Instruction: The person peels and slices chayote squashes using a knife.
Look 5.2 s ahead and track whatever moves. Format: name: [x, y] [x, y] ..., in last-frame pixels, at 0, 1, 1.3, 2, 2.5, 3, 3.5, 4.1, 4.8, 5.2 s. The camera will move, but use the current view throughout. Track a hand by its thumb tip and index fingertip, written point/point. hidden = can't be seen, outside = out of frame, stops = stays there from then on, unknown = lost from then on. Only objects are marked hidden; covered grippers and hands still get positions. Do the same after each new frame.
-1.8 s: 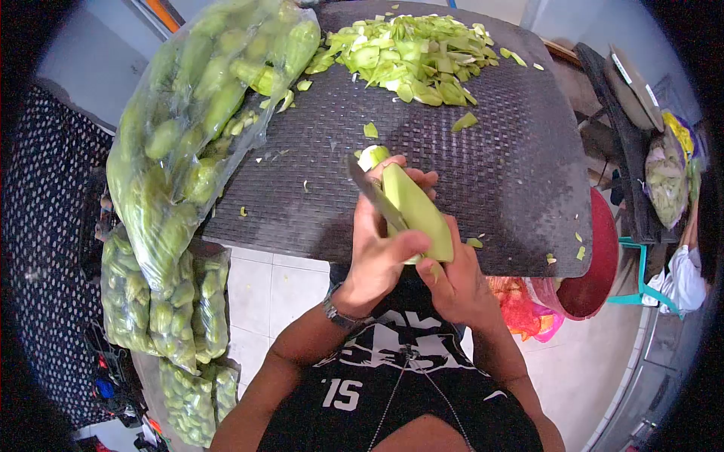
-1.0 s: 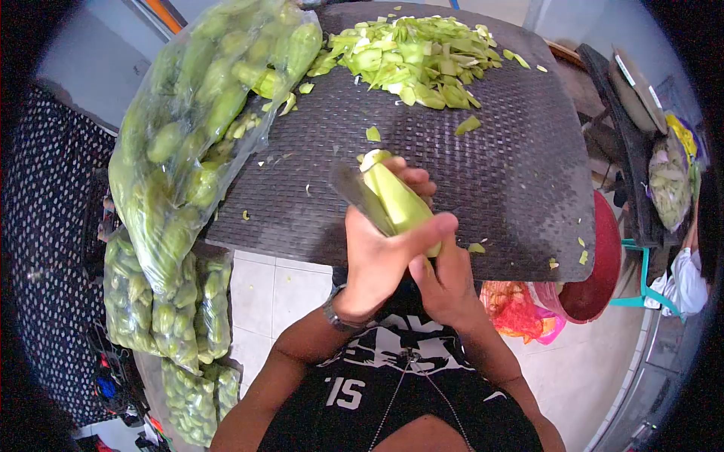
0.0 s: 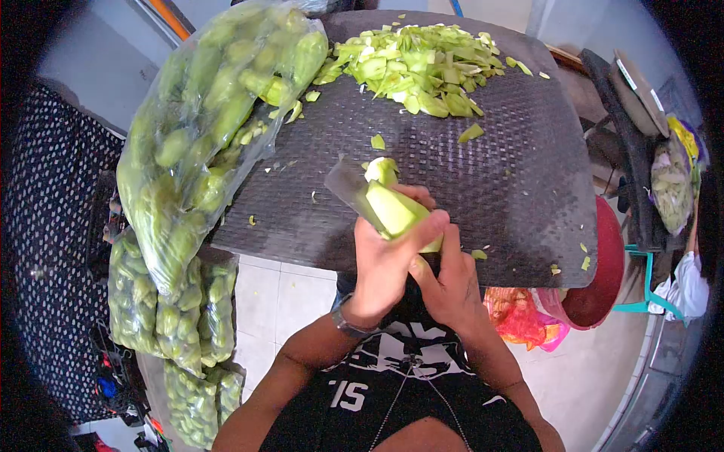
large kitchen knife: [379, 224] [414, 205] [426, 238] [438, 211] [445, 193] [439, 204] [481, 216] [497, 183] [420, 228] [454, 173]
peeled chayote half: [402, 215] [411, 211] [420, 219] [442, 203] [444, 186] [433, 170] [401, 126] [406, 174] [427, 211] [392, 220]
peeled chayote half: hidden hidden [410, 235] [441, 214] [410, 213] stops
left hand: [433, 211]/[417, 190] [375, 199]/[386, 180] [388, 190]/[384, 171] [451, 191]/[447, 188] [457, 167]/[449, 149] [436, 177]/[438, 160] [411, 122]/[406, 105] [419, 191]/[423, 160] [439, 246]/[431, 207] [408, 227]/[402, 194]
right hand: [410, 257]/[429, 224] [423, 247]/[422, 241] [435, 251]/[449, 220] [447, 224]/[470, 218] [451, 204]/[468, 204] [449, 214]/[467, 209] [506, 243]/[519, 242] [479, 213]/[487, 204] [433, 246]/[444, 185] [474, 181]/[478, 183]

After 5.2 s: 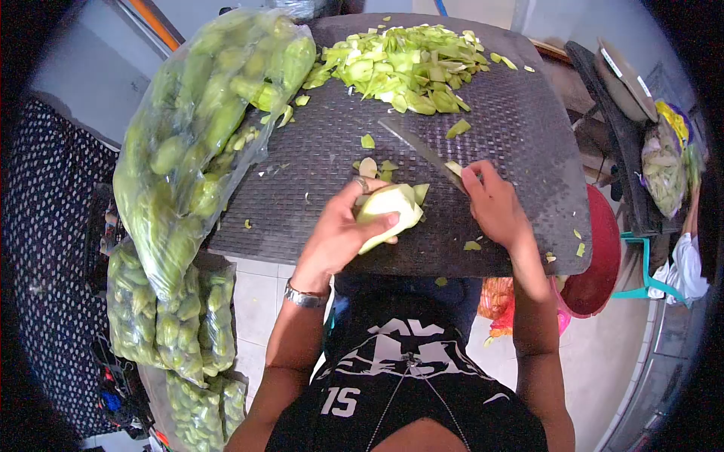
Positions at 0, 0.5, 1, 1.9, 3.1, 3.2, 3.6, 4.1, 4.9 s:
large kitchen knife: [443, 167] [434, 184] [438, 183] [427, 250] [413, 239] [411, 241] [409, 241] [408, 231] [413, 226]
peeled chayote half: [385, 215] [347, 176] [360, 197] [372, 174] [359, 161] [362, 160] [353, 161] [358, 173] [363, 170]
left hand: [400, 220]/[393, 189] [333, 174]/[335, 155] [343, 168]/[376, 171] [341, 138]/[387, 147] [326, 132]/[362, 132] [323, 132]/[364, 132] [300, 135]/[350, 133] [301, 157]/[355, 147] [312, 150]/[349, 149]
right hand: [463, 173]/[468, 176] [441, 203]/[426, 218] [431, 198]/[423, 195] [430, 271]/[435, 222] [433, 274]/[432, 227] [426, 273]/[427, 229] [424, 274]/[426, 232] [420, 262]/[424, 221] [421, 257]/[428, 218]

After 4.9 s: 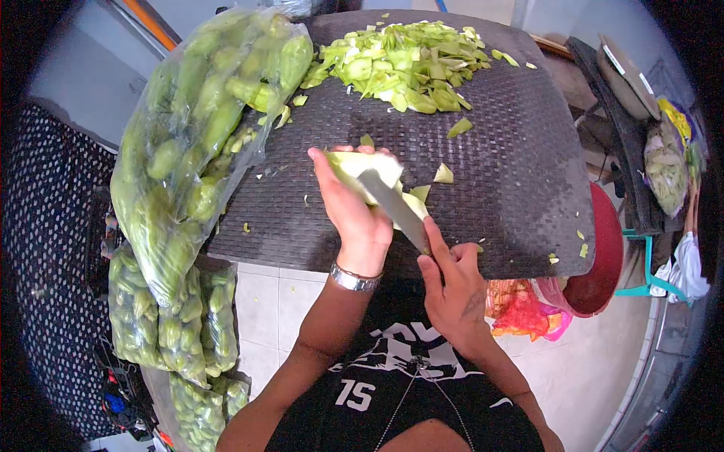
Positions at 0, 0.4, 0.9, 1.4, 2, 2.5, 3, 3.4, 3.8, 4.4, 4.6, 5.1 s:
large kitchen knife: [414, 229] [465, 207] [480, 218] [475, 192] [477, 213] [491, 212] [413, 227] [444, 173] [450, 180] [433, 247] [431, 250] [475, 154]
peeled chayote half: [362, 173] [362, 168] [423, 72] [614, 255] hidden hidden hidden hidden hidden hidden hidden hidden
peeled chayote half: [414, 207] [414, 207] [414, 207] [414, 207] [419, 219] [413, 200] [419, 208] [389, 237] [350, 208] [267, 168] [286, 182] [304, 187]
left hand: [309, 153]/[348, 152] [358, 153]/[379, 147] [444, 81]/[441, 80] [597, 233]/[591, 211] [411, 235]/[414, 201] [429, 214]/[423, 197] [435, 243]/[430, 202] [414, 236]/[409, 214] [361, 214]/[351, 184] [247, 161]/[261, 149] [269, 169]/[282, 156] [288, 166]/[310, 158]
right hand: [422, 262]/[429, 222] [461, 222]/[458, 218] [477, 222]/[470, 230] [474, 232]/[472, 223] [472, 227]/[469, 232] [469, 207]/[478, 198] [420, 252]/[430, 191] [463, 191]/[464, 185] [470, 185]/[467, 196] [448, 266]/[465, 246] [446, 270]/[461, 245] [479, 186]/[479, 165]

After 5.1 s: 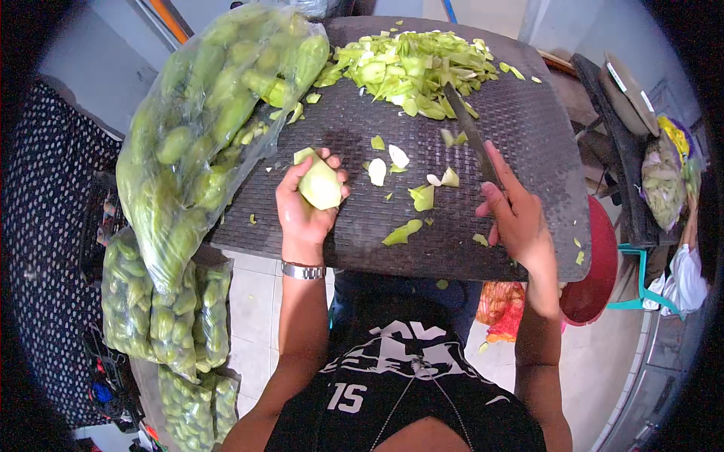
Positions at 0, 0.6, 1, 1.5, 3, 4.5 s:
large kitchen knife: [483, 158] [440, 241] [442, 246] [442, 252] [423, 237] [418, 231]
peeled chayote half: [318, 180] [379, 169] [386, 171] [395, 169] [390, 177] [366, 180]
left hand: [304, 158]/[325, 152] [351, 136]/[389, 140] [363, 134]/[403, 148] [367, 130]/[412, 145] [347, 152]/[392, 155] [332, 157]/[360, 154]
right hand: [486, 188]/[486, 169] [452, 264]/[453, 218] [455, 274]/[454, 229] [452, 278]/[451, 234] [439, 271]/[438, 236] [428, 261]/[431, 228]

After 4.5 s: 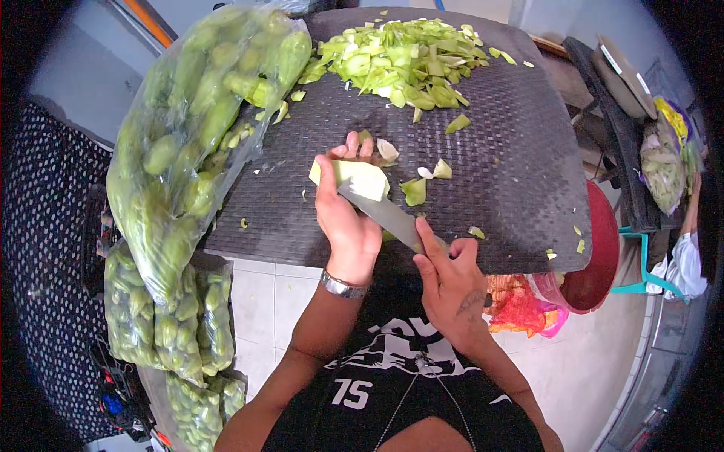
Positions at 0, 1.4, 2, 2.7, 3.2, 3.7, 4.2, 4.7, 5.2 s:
large kitchen knife: [407, 229] [458, 203] [458, 203] [458, 203] [458, 203] [458, 203] [458, 203] [458, 203] [466, 200]
peeled chayote half: [352, 179] [374, 203] [347, 199] [313, 199] [336, 186] [615, 254] hidden hidden hidden
whole green chayote: [249, 88] [249, 88] [249, 88] [249, 88] [249, 88] [249, 88] [249, 88] [250, 87] [251, 116]
strip of green chayote peel: [394, 229] [394, 229] [394, 229] [389, 229] [383, 107] stops
left hand: [315, 157]/[343, 152] [353, 180]/[366, 174] [328, 179]/[341, 175] [292, 179]/[309, 177] [314, 167]/[328, 163] [491, 158]/[517, 171] [259, 148]/[260, 153] [269, 93]/[247, 105] [264, 115]/[242, 124]
right hand: [421, 259]/[423, 225] [409, 183]/[419, 173] [386, 187]/[387, 185] [396, 246]/[394, 215] [438, 299]/[442, 295] [433, 285]/[439, 276] [454, 305]/[450, 299] [480, 235]/[498, 208] [492, 200]/[500, 184]

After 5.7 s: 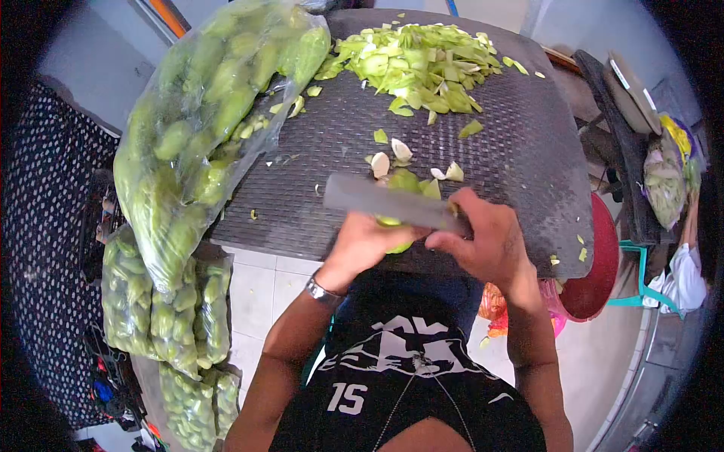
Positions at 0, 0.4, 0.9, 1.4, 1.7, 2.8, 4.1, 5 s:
large kitchen knife: [425, 212] [417, 236] [480, 200] [556, 153] [497, 148] [437, 194] [446, 168] [414, 236]
whole green chayote: [400, 209] [417, 209] [382, 204] [374, 179] [381, 175] [405, 211] [387, 207] [404, 219]
left hand: [425, 234]/[411, 194] [437, 231]/[419, 196] [377, 172]/[402, 185] [323, 160]/[365, 155] [350, 184]/[388, 171] [422, 251]/[401, 192] [403, 213]/[394, 189] [364, 178]/[427, 181]
right hand: [426, 238]/[456, 209] [418, 265]/[451, 214] [483, 169]/[494, 194] [563, 171]/[510, 172] [507, 137]/[483, 180] [441, 210]/[461, 197] [453, 179]/[468, 194] [413, 263]/[449, 217]

